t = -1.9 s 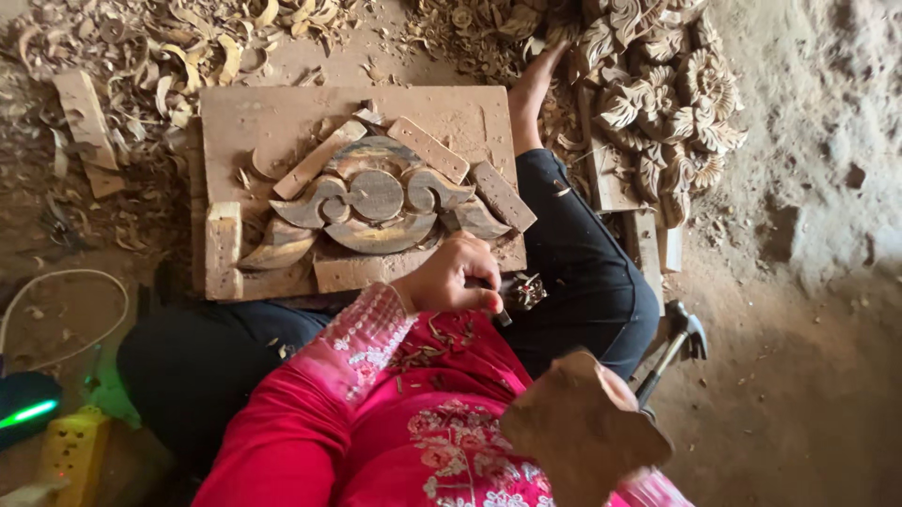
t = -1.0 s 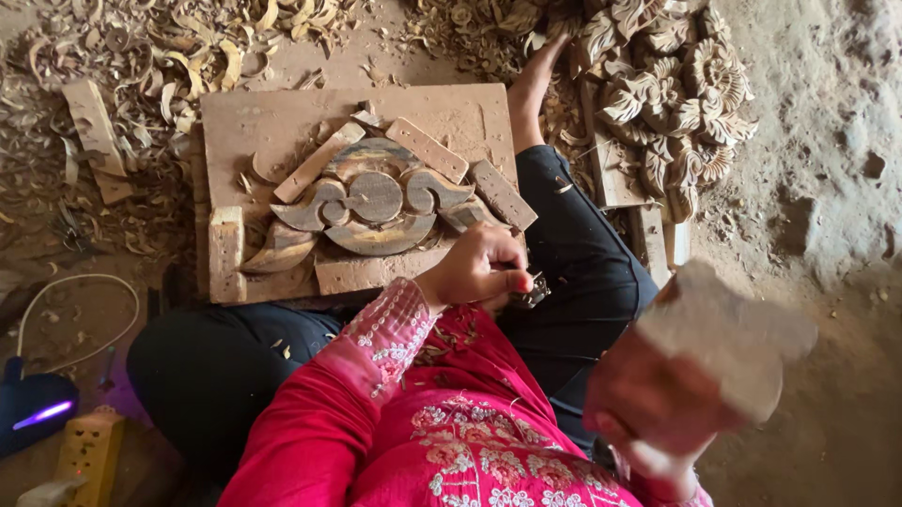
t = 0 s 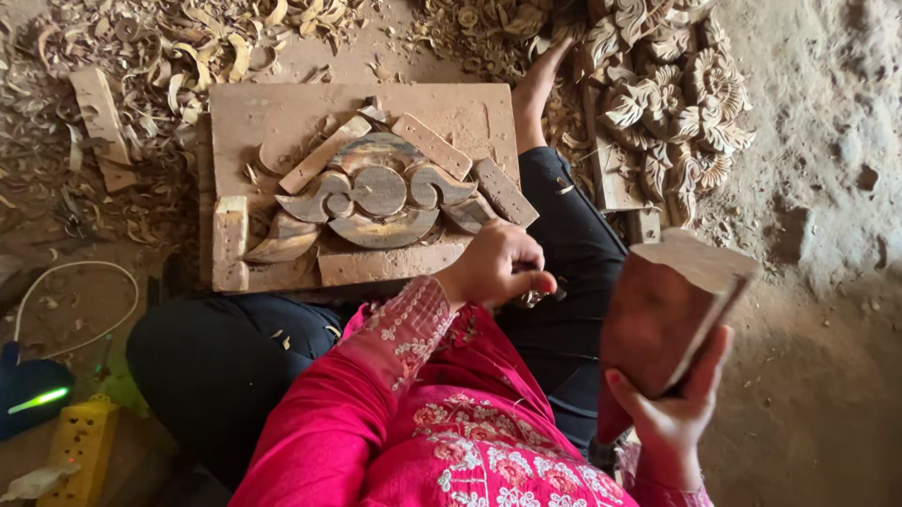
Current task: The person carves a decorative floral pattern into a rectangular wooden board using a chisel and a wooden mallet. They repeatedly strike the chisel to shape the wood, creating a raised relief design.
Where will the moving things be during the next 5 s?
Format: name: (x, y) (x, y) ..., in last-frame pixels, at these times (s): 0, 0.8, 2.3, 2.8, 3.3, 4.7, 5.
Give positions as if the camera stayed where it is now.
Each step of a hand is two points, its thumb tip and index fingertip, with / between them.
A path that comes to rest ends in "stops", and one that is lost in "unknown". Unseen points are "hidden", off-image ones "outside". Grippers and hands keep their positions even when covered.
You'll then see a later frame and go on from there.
wooden mallet: (662, 324) (639, 301) (564, 214) (620, 239) (572, 215) (647, 269) (633, 180)
flat steel chisel: (541, 282) (517, 265) (431, 242) (456, 194) (437, 237) (453, 212) (456, 236)
left hand: (556, 291)/(533, 274) (530, 262)/(522, 265) (460, 244)/(458, 240) (475, 198)/(463, 199) (463, 244)/(460, 243) (475, 218)/(469, 214) (478, 235)/(478, 230)
right hand: (618, 376)/(725, 327) (603, 347)/(690, 292) (577, 312)/(648, 194) (624, 324)/(722, 220) (595, 311)/(669, 195) (644, 327)/(732, 247) (603, 274)/(747, 200)

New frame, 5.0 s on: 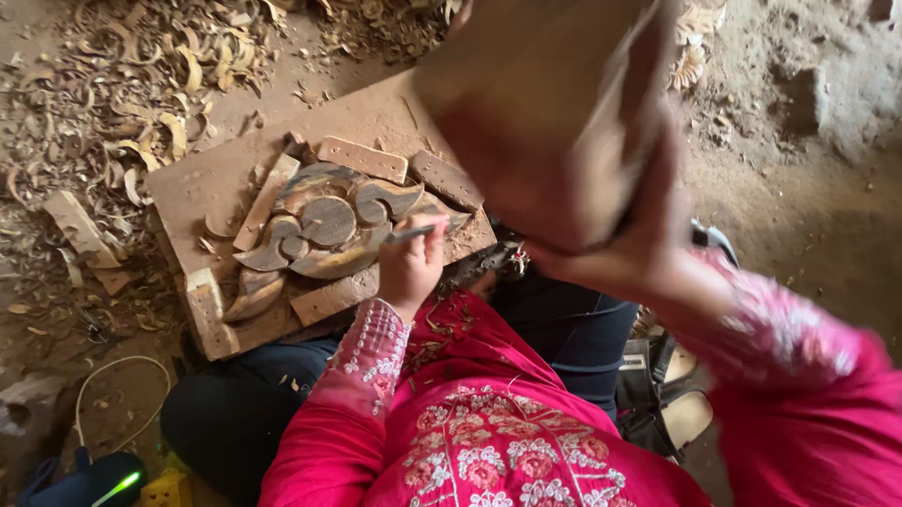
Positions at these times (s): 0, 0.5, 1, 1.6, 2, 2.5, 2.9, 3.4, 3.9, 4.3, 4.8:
wooden mallet: (550, 120) (501, 168) (518, 168) (522, 192) (475, 191) (516, 148) (332, 224) (343, 231) (360, 229) (475, 223) (551, 246)
flat steel chisel: (420, 230) (407, 235) (394, 241) (331, 259) (286, 272) (229, 289) (218, 325) (215, 316) (264, 319) (137, 387) (120, 445)
wooden board with floral carving: (321, 214) (321, 214) (321, 214) (321, 214) (321, 214) (321, 214) (321, 214) (342, 213) (373, 222) stops
left hand: (441, 222)/(440, 216) (442, 229)/(437, 206) (435, 229)/(426, 211) (465, 219)/(453, 198) (455, 223)/(454, 191) (267, 283)/(284, 281) (194, 316)/(236, 315) (187, 306)/(233, 306) (238, 310)/(280, 312) (116, 389)/(162, 372) (134, 454)/(145, 446)
right hand: (522, 231)/(588, 118) (508, 187)/(425, 198) (544, 210)/(542, 137) (512, 204)/(466, 234) (510, 207)/(468, 187) (528, 230)/(562, 122) (351, 264)/(314, 181) (390, 107)/(418, 98) (375, 229)/(353, 160) (483, 286)/(499, 201) (534, 305)/(564, 245)

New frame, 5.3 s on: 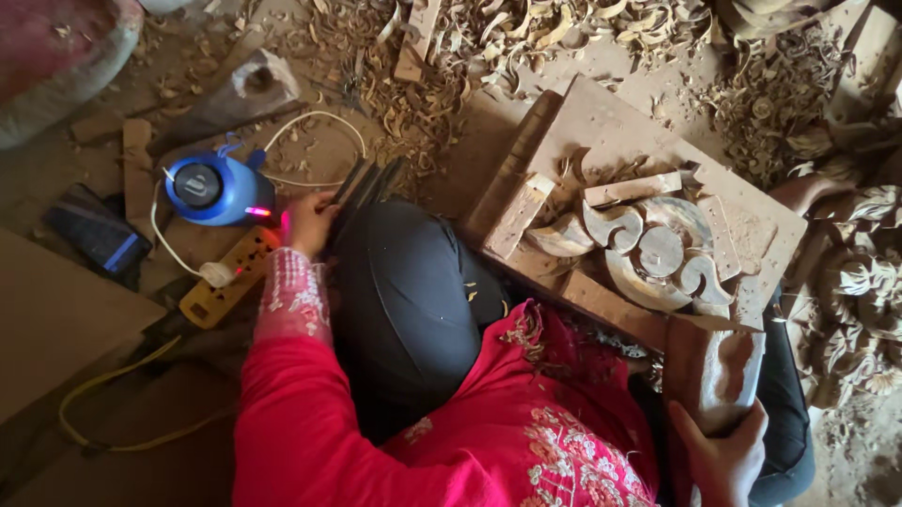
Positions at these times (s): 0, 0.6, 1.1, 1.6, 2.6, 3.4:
wooden mallet: (712, 380) (685, 387) (672, 374) (679, 378) (694, 384) (695, 386)
bunch of dark metal chisels: (371, 190) (371, 190) (371, 190) (371, 190) (360, 144) (368, 179)
left hand: (338, 203)/(336, 190) (376, 210)/(373, 204) (390, 206)/(382, 198) (383, 207)/(373, 196) (365, 176)/(362, 176) (366, 206)/(369, 203)
right hand: (675, 406)/(746, 398) (659, 418)/(729, 407) (657, 415)/(730, 399) (662, 416)/(738, 403) (669, 415)/(744, 403) (671, 415)/(746, 403)

